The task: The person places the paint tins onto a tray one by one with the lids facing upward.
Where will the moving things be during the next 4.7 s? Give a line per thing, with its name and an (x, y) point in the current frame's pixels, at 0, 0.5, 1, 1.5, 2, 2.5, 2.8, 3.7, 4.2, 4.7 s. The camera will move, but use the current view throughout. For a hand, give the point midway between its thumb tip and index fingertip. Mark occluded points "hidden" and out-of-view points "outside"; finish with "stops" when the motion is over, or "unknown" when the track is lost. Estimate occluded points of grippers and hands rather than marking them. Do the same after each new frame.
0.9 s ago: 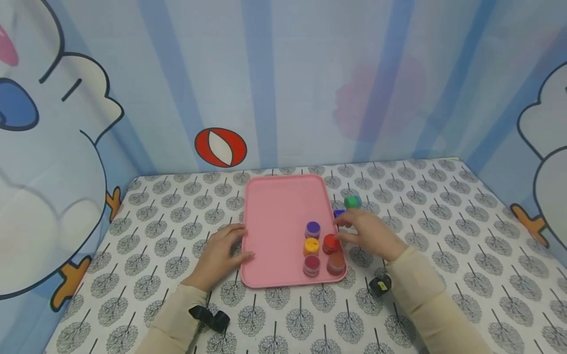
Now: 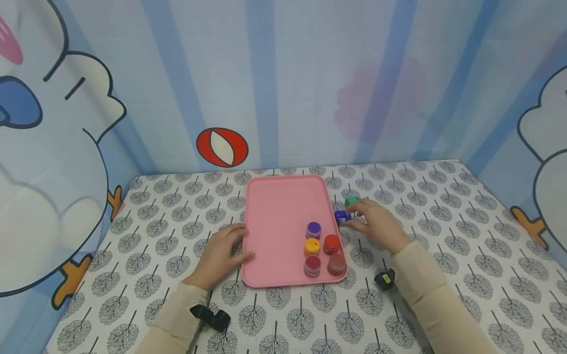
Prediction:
blue paint tin: (344, 217) (344, 217) (343, 217) (343, 218) (345, 217) (345, 217) (347, 216) (335, 220) (331, 223) (330, 226)
right hand: (339, 214) (341, 214) (340, 214) (339, 215) (340, 216) (340, 213) (339, 211) (328, 215) (325, 217) (323, 221)

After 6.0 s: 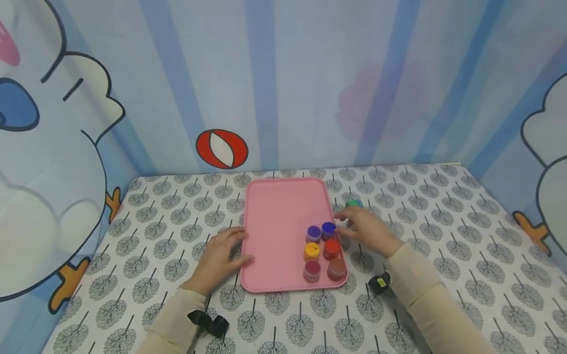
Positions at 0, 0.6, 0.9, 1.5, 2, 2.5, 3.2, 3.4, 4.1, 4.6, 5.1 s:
green paint tin: (353, 205) (353, 205) (354, 206) (354, 206) (355, 207) (355, 207) (352, 209) (352, 210) (346, 210) (342, 211) (335, 213)
right hand: (330, 220) (341, 208) (344, 204) (347, 201) (349, 203) (349, 204) (348, 205) (347, 206) (340, 205) (335, 206) (329, 207)

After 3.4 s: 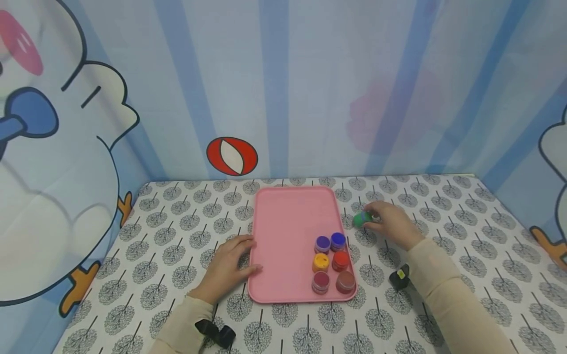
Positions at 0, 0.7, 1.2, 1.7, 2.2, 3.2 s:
green paint tin: (362, 219) (356, 220) (352, 221) (345, 222) (338, 226) hidden
right hand: (356, 215) (349, 214) (344, 216) (338, 216) (332, 220) unknown

